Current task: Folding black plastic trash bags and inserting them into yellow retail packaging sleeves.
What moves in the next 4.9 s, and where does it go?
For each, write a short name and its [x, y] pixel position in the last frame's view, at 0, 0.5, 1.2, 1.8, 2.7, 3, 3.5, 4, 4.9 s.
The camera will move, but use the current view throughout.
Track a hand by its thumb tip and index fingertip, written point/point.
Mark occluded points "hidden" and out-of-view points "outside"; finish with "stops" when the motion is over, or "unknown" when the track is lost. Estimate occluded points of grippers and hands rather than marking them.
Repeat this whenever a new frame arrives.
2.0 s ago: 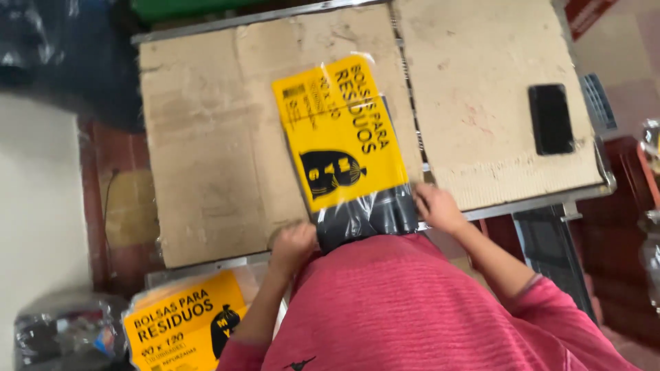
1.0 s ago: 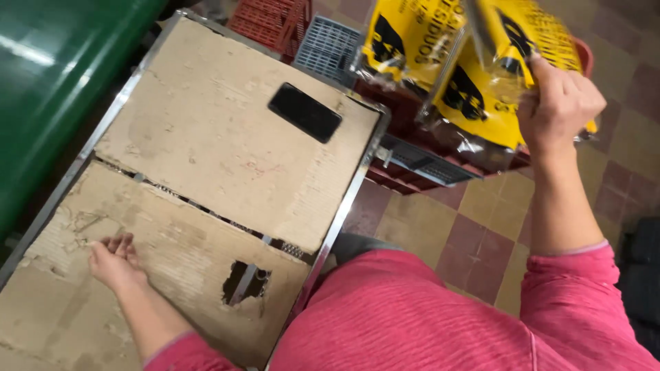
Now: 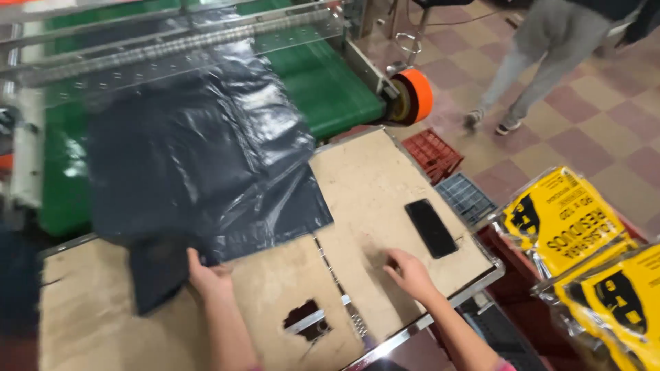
black plastic trash bag: [206, 165] [226, 267] [233, 233] [226, 259] [246, 238] [242, 245] [261, 263] [245, 254] [272, 274]
right hand: [384, 267]/[384, 249] [389, 267]/[390, 250] [370, 231]/[374, 226] [373, 269]/[380, 259] [290, 148]/[291, 141] [325, 186]/[322, 179] [315, 178]/[307, 169] [371, 222]/[367, 215] [340, 250]/[346, 221]

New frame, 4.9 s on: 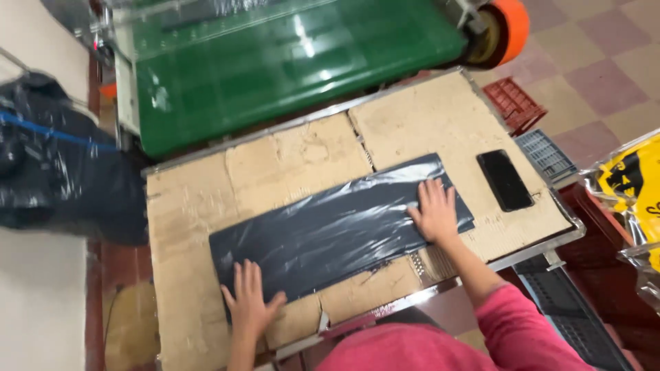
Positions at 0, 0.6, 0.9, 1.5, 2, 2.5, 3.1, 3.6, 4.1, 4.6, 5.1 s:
black plastic trash bag: [335, 227] [387, 242] [414, 212] [386, 233] [379, 223] [374, 224] [380, 235] [393, 250] [393, 266] [339, 265] [324, 278]
yellow printed packaging sleeve: outside outside outside outside outside outside outside [161, 288] [246, 226] [234, 221] [242, 199]
left hand: [282, 289]/[255, 261] [353, 241]/[356, 253] [347, 219]/[346, 224] [376, 196]/[360, 185] [301, 320]/[290, 316] outside outside [237, 260]/[237, 259] [301, 245]/[298, 238] [259, 284]/[250, 283] [245, 271]/[242, 275]
right hand: [400, 215]/[410, 188] [381, 305]/[375, 298] [426, 263]/[416, 258] [440, 214]/[446, 201] [403, 189]/[398, 185] [406, 215]/[406, 211] [418, 231]/[415, 221] [436, 245]/[432, 240] [440, 250]/[436, 246] [388, 279]/[384, 277] [329, 212]/[330, 206]

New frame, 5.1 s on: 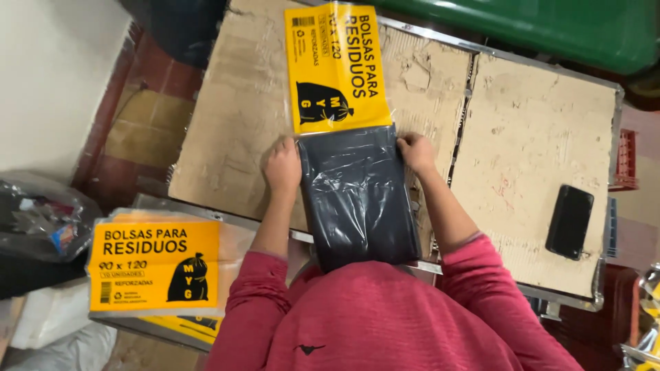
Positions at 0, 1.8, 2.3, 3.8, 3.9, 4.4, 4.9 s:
black plastic trash bag: [359, 196] [605, 317] hidden hidden hidden hidden hidden
yellow printed packaging sleeve: [336, 72] outside outside outside stops
black plastic trash bag: hidden hidden outside [403, 166] [404, 195] [409, 156] [411, 146]
left hand: [295, 144]/[289, 147] [363, 149]/[360, 150] [421, 103]/[417, 114] [267, 274]/[267, 262] [265, 243]/[266, 233] [302, 139]/[277, 126] [255, 215]/[246, 215]
right hand: [400, 140]/[404, 134] [636, 355]/[658, 359] outside [521, 292]/[529, 282] [524, 324]/[528, 317] [540, 218]/[534, 233] [512, 248]/[516, 248]

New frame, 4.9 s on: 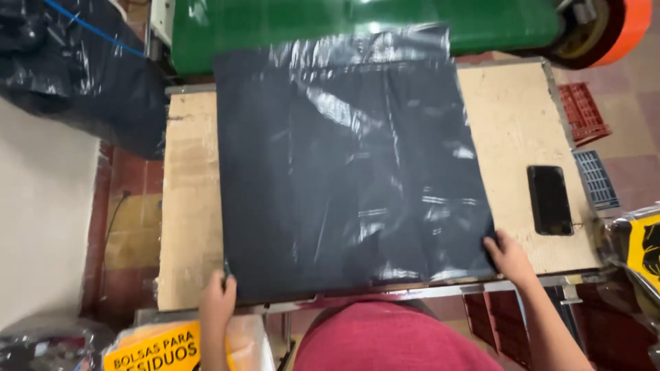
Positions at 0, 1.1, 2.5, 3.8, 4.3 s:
black plastic trash bag: [351, 170] [354, 160] [336, 206] [366, 200] [412, 228]
left hand: [233, 278]/[225, 281] [302, 108]/[294, 96] unknown
right hand: [488, 237]/[493, 236] [426, 70]/[439, 60] [487, 139]/[489, 134] [350, 256]/[347, 226] [407, 262]/[398, 266]

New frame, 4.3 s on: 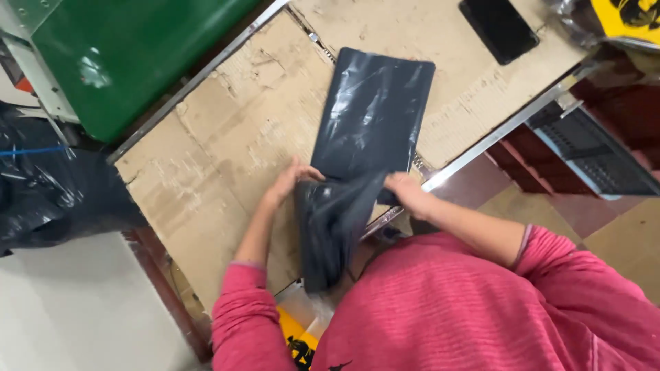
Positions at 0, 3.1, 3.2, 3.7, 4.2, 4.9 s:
black plastic trash bag: [361, 155] hidden [376, 143] [403, 159] [358, 135] [334, 168]
yellow printed packaging sleeve: [297, 340] outside [138, 332] [226, 148] [218, 162] [210, 136]
yellow printed packaging sleeve: hidden [255, 347] [194, 357] [195, 326] stops
left hand: [299, 155]/[317, 172] [190, 365]/[191, 361] [181, 302]/[180, 298] [297, 150]/[290, 148] [295, 206]/[289, 204] [272, 199]/[267, 200]

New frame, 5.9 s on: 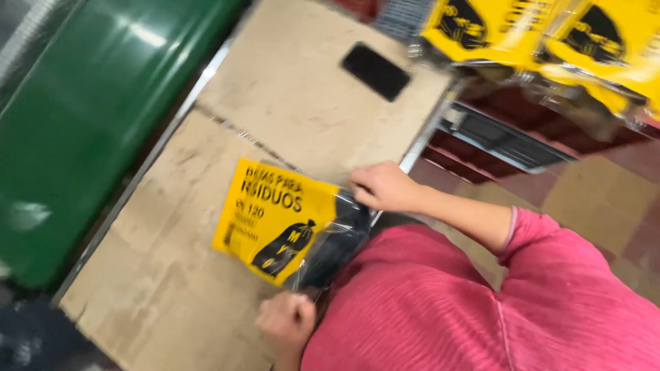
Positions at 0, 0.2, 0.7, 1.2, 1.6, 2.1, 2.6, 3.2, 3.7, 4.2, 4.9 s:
black plastic trash bag: [335, 237] [350, 230] hidden hidden hidden hidden hidden hidden hidden hidden hidden
yellow printed packaging sleeve: [284, 224] [378, 196] [453, 90] [475, 58] [457, 64] hidden hidden hidden hidden hidden hidden
black plastic trash bag: hidden hidden outside outside [53, 217] [130, 324] [179, 231] [149, 238] [167, 227] [197, 197] [161, 223]
left hand: [303, 297]/[301, 301] [319, 270]/[309, 284] [190, 189]/[201, 188] [132, 237]/[139, 222] [170, 277]/[183, 273] outside [153, 323]/[132, 338] [224, 364]/outside [195, 271]/[179, 277] [185, 189]/[166, 187] [108, 357]/[145, 327]
right hand: [358, 194]/[361, 189] [374, 264]/[342, 197] unknown

